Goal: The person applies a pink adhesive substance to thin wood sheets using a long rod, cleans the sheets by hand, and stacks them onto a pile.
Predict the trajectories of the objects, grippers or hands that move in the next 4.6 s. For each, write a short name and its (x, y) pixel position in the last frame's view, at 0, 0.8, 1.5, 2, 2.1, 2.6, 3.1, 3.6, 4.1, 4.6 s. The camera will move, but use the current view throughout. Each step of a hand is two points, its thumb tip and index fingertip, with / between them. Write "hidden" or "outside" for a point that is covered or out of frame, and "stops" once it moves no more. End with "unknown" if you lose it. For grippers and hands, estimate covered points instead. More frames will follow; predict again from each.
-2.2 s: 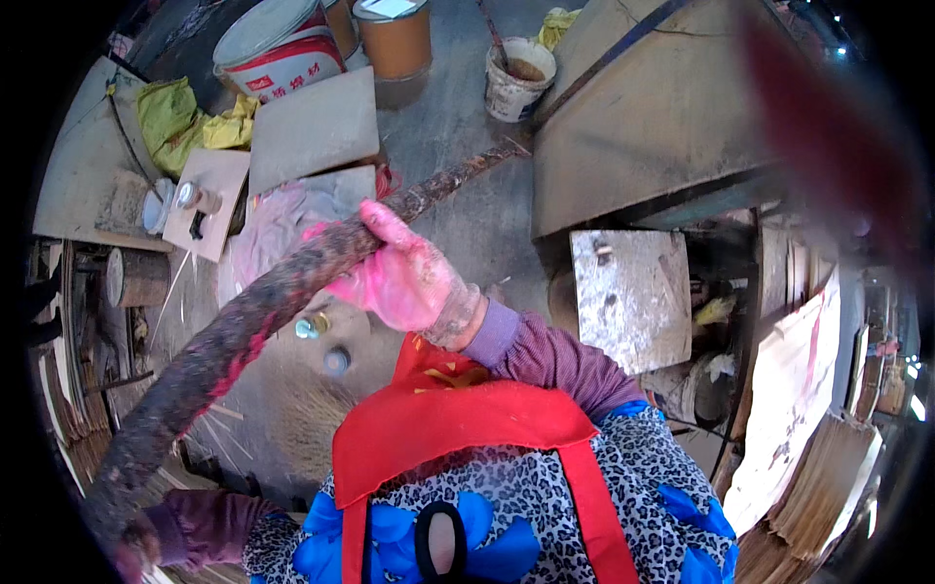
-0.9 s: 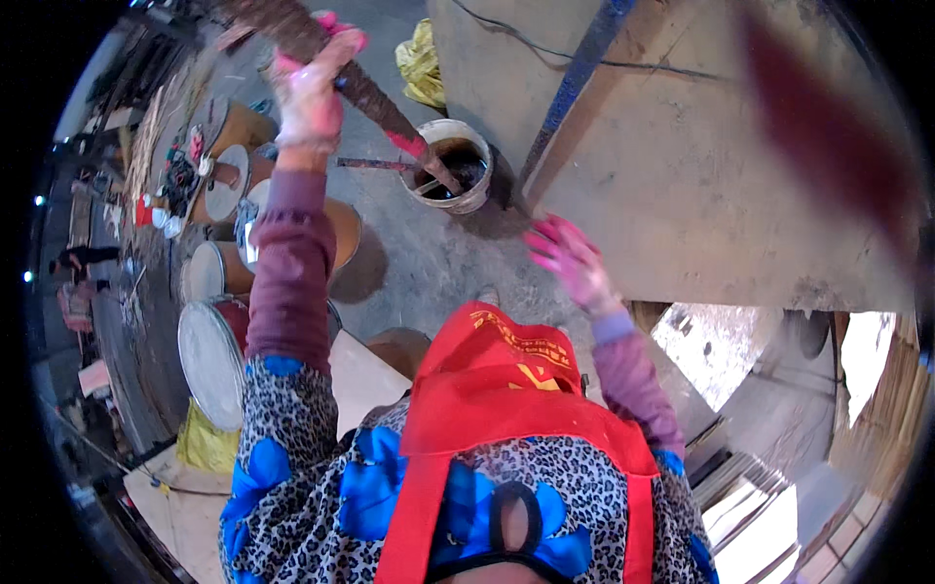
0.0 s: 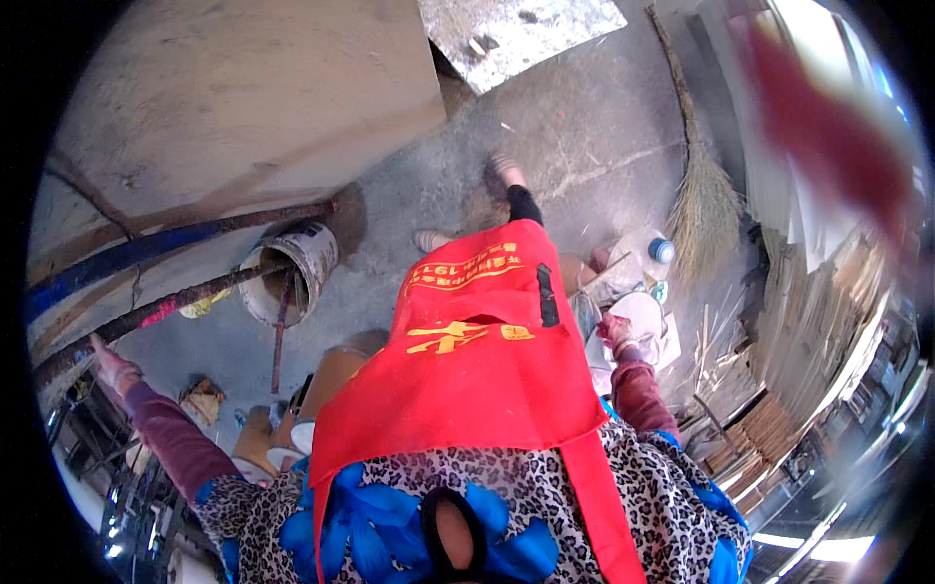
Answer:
long dark crusted rod: (146, 314) (179, 284) (179, 284) (179, 284) (179, 284) (179, 284) (179, 284) (179, 284) hidden hidden
brown lump of glue residue: hidden (551, 166) (564, 198) hidden hidden hidden (618, 69) outside outside outside
left hand: (101, 333)/(109, 352) (478, 110)/(471, 81) (505, 66)/(488, 39) (501, 69)/(487, 43) (497, 70)/(482, 44) (498, 70)/(484, 42) (493, 73)/(489, 49) (480, 5)/(476, 9) outside outside
right hand: (604, 313)/(600, 322) (611, 142)/(604, 145) (556, 219)/(561, 209) (551, 222)/(554, 221) (548, 211)/(552, 211) (544, 130)/(552, 128) (604, 84)/(598, 85) outside outside outside

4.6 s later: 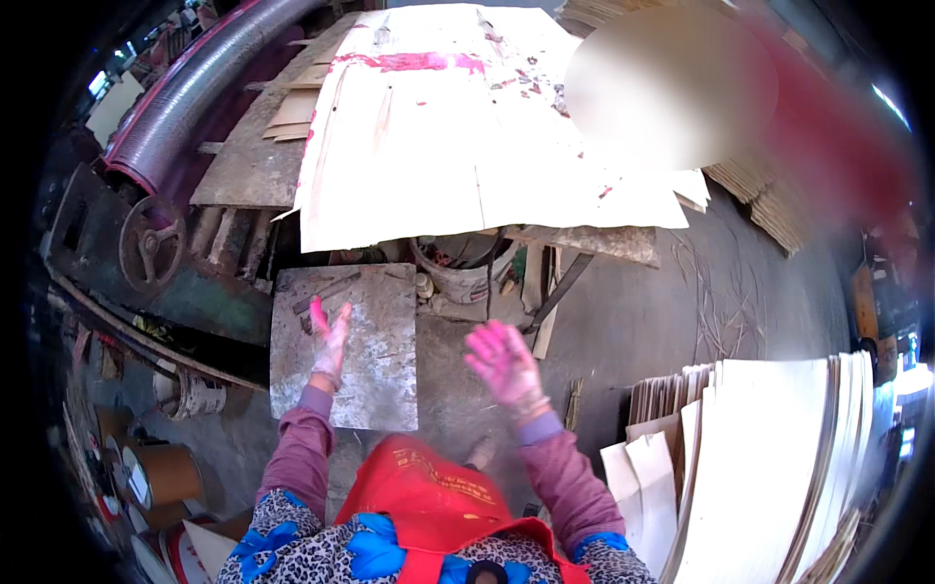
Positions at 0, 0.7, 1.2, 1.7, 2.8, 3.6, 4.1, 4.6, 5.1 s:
clump of grey-pink glue scraps: (564, 99) (564, 99) (564, 99) (564, 99) (582, 120) (557, 111) (486, 86) (310, 356) (304, 330)
left hand: (347, 310)/(317, 297) (417, 149)/(391, 127) (495, 91)/(474, 78) (513, 81)/(509, 70) (572, 157)/(549, 113) (554, 124)/(546, 102) (483, 105)/(466, 75) (327, 359)/(310, 349) (299, 344)/(308, 337)
right hand: (516, 331)/(491, 322) (640, 153)/(629, 146) (589, 89)/(590, 82) (546, 59)/(536, 48) (614, 158)/(602, 112) (560, 130)/(551, 95) (493, 100)/(477, 80) (326, 358)/(317, 353) (307, 314)/(299, 330)

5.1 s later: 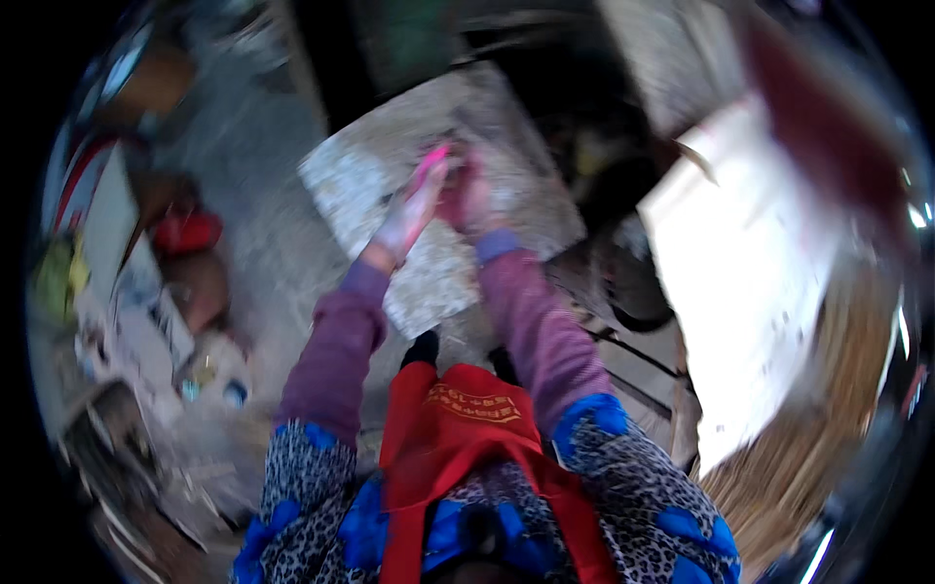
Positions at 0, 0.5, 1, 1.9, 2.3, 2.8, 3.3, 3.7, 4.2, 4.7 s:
clump of grey-pink glue scraps: (454, 161) (437, 173) stops
left hand: (432, 167)/(442, 161) (404, 113)/(393, 95) (619, 310)/(597, 264) (574, 396)/(556, 355) (758, 377)/(785, 338) (760, 332)/(774, 297) (751, 324)/(764, 291) (763, 344)/(776, 310) (740, 380)/(762, 357) (771, 363)/(764, 354)
right hand: (475, 147)/(443, 143) (607, 363)/(663, 301) (732, 377)/(765, 368) (801, 309)/(783, 317) (784, 333)/(788, 311) (822, 236)/(828, 228) (792, 287)/(792, 279) (793, 386)/(797, 358) (766, 410)/(770, 387) (753, 414)/(752, 392)

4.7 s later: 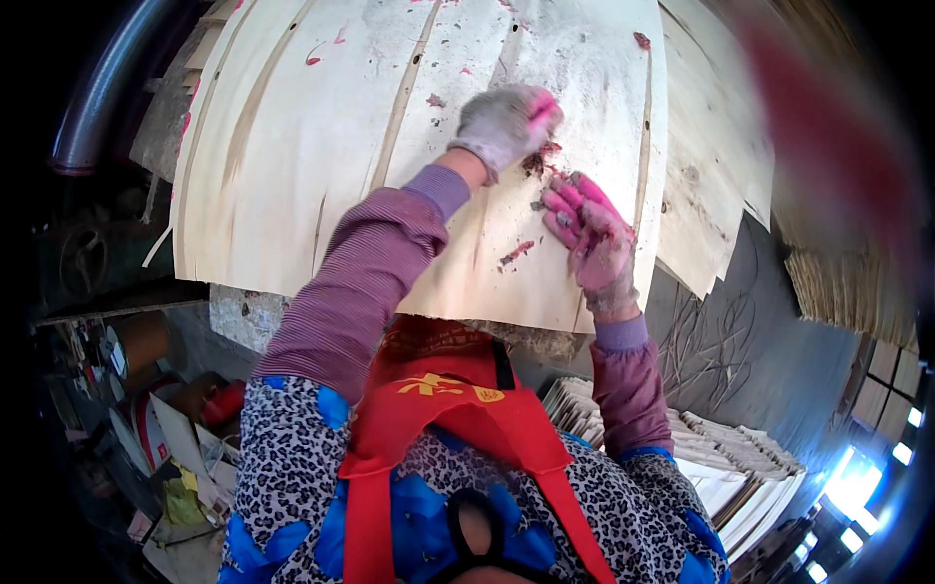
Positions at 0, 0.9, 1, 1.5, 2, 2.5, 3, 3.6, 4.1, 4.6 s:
left hand: (552, 121)/(535, 125) (324, 152)/(330, 138) (194, 240)/(197, 228) (212, 293)/(223, 293) (172, 312)/(193, 289) (190, 302)/(202, 300) (230, 307)/(243, 319) (240, 330)/(256, 313) (246, 373)/(245, 358) (235, 287)/(247, 282)
right hand: (598, 206)/(580, 178) (632, 249)/(625, 211) (614, 237)/(605, 196) (402, 194)/(407, 154) (166, 329)/(166, 300) (192, 319)/(198, 310) (241, 340)/(241, 335) (265, 310)/(279, 312) (265, 280)/(280, 276) (340, 316)/(342, 308)

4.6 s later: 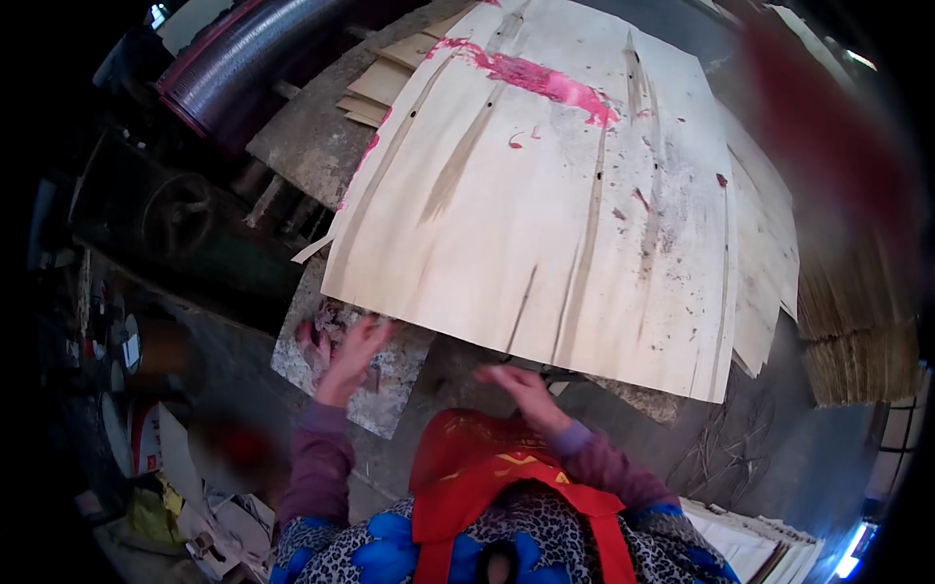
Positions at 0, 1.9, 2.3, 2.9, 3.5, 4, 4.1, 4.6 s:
wood veneer sheet with pink glue smear: (548, 190) hidden (784, 187) (642, 184) stops
bunched dirty white work gloves: hidden (568, 251) (574, 259) (500, 321) (609, 357) (759, 335) (766, 332) (794, 339)
left hand: (376, 324)/(382, 324) (567, 315)/(565, 307) (563, 276)/(578, 239) (482, 336)/(473, 308) (585, 377)/(599, 339) (836, 353)/(845, 308) (882, 390)/(904, 348) unknown

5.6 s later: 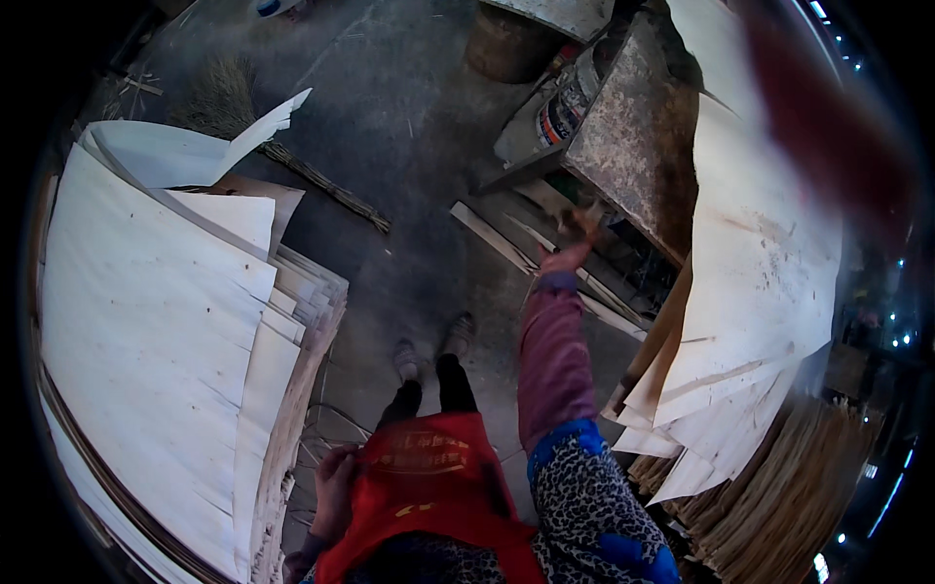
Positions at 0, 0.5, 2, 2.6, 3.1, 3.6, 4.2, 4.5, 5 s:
wood veneer sheet with pink glue smear: (767, 219) (767, 219) (771, 213) (769, 214) (744, 176) (828, 194) (840, 182) (829, 153) (800, 178)
left hand: (352, 461)/(357, 451) (476, 399)/(481, 339) (589, 97)/(575, 112) (700, 164)/(692, 166) (729, 504)/(721, 500) (698, 572)/(692, 550) (558, 75)/(481, 26) (515, 86)/(446, 62) (439, 84)/(428, 49)
right hand: (581, 238)/(567, 240) (489, 380)/(434, 350) (736, 358)/(727, 351) (746, 367)/(748, 360) (800, 386)/(805, 370) (846, 442)/(862, 431) (728, 503)/(765, 471) (733, 501)/(764, 467) (774, 461)/(785, 438)

